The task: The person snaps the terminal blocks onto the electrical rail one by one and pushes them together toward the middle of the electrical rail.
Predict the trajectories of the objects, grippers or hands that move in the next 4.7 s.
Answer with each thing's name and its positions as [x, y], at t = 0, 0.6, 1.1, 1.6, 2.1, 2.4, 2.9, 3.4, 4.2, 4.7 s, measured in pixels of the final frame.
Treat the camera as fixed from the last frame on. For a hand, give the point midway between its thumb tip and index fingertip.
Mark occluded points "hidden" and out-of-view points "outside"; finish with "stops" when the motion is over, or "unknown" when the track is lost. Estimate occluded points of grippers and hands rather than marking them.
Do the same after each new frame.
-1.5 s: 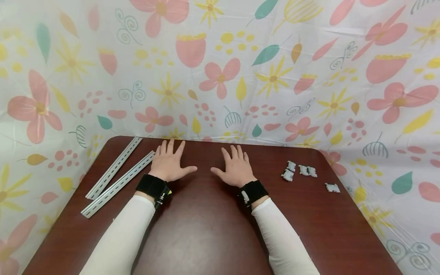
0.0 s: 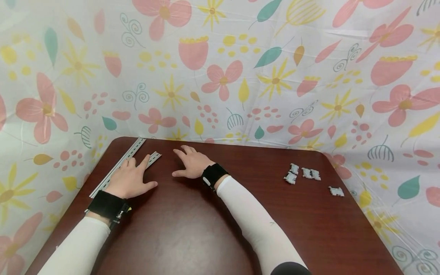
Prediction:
slotted silver DIN rail: [124, 183] [124, 183] [124, 183] [126, 181] [127, 181] [128, 182] [134, 180] [144, 177] [162, 174] [177, 172]
left hand: [159, 169] [144, 183] [138, 188] [129, 192] [127, 192] [126, 191] [127, 192] [127, 193] [143, 187] [156, 184]
right hand: [179, 161] [169, 163] [164, 164] [157, 164] [153, 166] [155, 166] [161, 165] [176, 162] [195, 162] [209, 165]

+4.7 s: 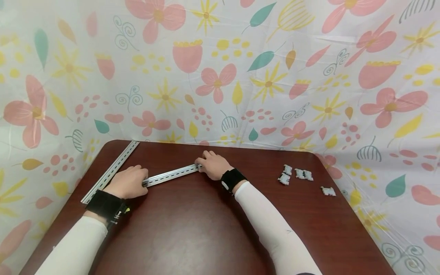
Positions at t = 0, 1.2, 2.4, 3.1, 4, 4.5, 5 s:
slotted silver DIN rail: [171, 175] [195, 178] [198, 183] stops
left hand: [151, 187] [174, 181] stops
right hand: [204, 167] [227, 177] [231, 186] [231, 187] [247, 174] [279, 169] [289, 172]

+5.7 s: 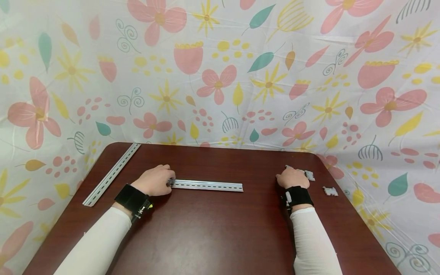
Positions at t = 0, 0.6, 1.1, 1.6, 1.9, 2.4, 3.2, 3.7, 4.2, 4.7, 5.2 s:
small gray terminal block: hidden hidden hidden hidden [269, 167] [256, 162] [227, 159] [211, 165] [200, 173] [196, 177] [197, 177]
left hand: [178, 185] [178, 185] [177, 185] [177, 185] [177, 185] [178, 185] [189, 178] [195, 169] [197, 172] [198, 176] [198, 179]
right hand: [289, 175] [290, 182] [290, 178] [286, 171] [280, 169] [265, 163] [233, 160] [216, 167] [206, 175] [201, 180] [200, 180]

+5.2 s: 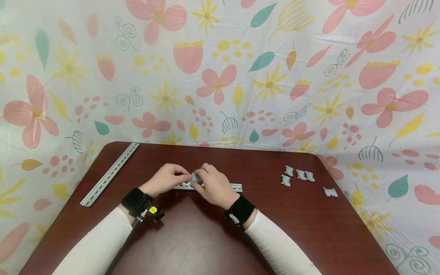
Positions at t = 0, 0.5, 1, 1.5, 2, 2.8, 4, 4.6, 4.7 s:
small gray terminal block: [196, 178] [195, 181] [197, 188] [196, 192] [197, 191] [202, 181] [196, 180] hidden hidden
left hand: [198, 179] [198, 180] [199, 183] [200, 186] [196, 179] [190, 184] [190, 187] stops
right hand: [199, 181] [201, 182] [203, 188] [206, 191] [207, 190] [212, 182] [205, 177] [204, 180] [204, 180]

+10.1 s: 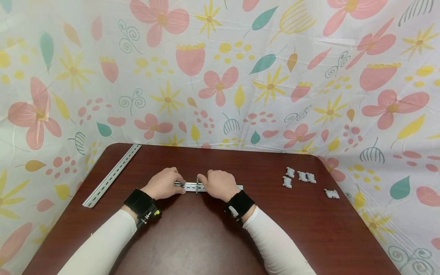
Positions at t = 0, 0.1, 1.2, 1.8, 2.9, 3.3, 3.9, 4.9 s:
small gray terminal block: [287, 182] [287, 182] [287, 182] hidden hidden hidden [279, 178] [266, 165]
right hand: [212, 182] [215, 181] [259, 170] [283, 171] [291, 178] [288, 180] [289, 177] [276, 170]

